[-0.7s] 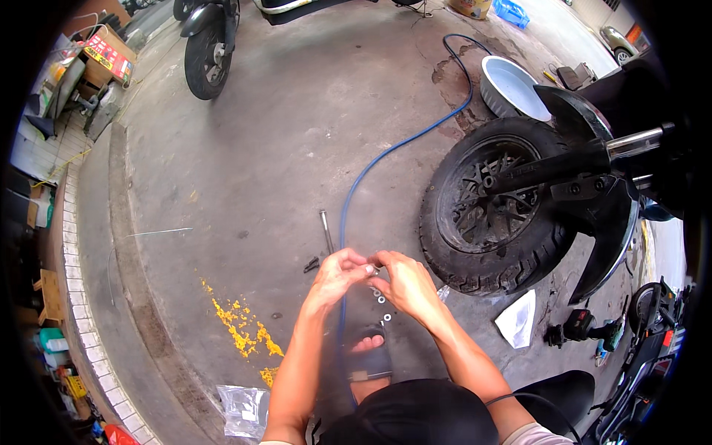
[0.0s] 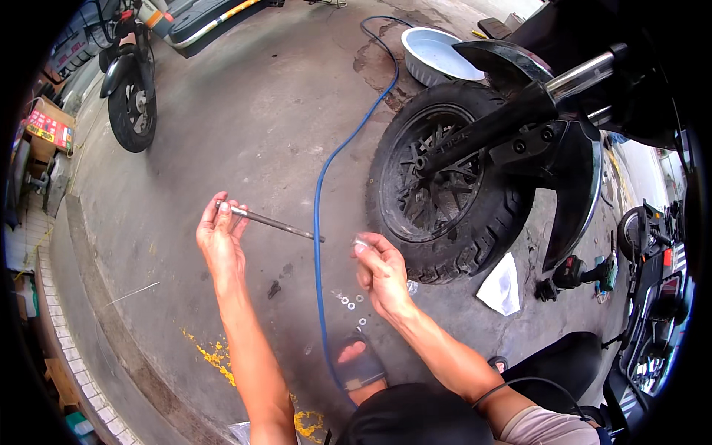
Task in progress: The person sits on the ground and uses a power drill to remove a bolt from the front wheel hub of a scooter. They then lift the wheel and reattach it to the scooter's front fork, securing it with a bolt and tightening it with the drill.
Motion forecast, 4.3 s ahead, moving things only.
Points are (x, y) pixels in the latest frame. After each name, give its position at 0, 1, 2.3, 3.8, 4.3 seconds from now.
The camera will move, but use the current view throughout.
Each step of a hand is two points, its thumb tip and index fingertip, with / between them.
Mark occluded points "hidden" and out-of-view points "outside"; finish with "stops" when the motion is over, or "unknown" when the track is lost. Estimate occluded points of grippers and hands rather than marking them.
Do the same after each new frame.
long steel axle bolt: (270, 221) (369, 154) (399, 159) (445, 175) (445, 175)
small metal spacer: (360, 244) hidden (397, 194) hidden hidden
black scooter wheel with treaded tire: (447, 184) (447, 184) (447, 184) (388, 205) (363, 195)
left hand: (226, 203)/(227, 194) (289, 136)/(283, 132) (377, 183)/(383, 156) (401, 169)/(400, 152) (381, 159)/(387, 153)
right hand: (360, 246)/(359, 239) (430, 170)/(419, 165) (433, 167)/(420, 169) (400, 190)/(394, 192) (366, 195)/(357, 195)

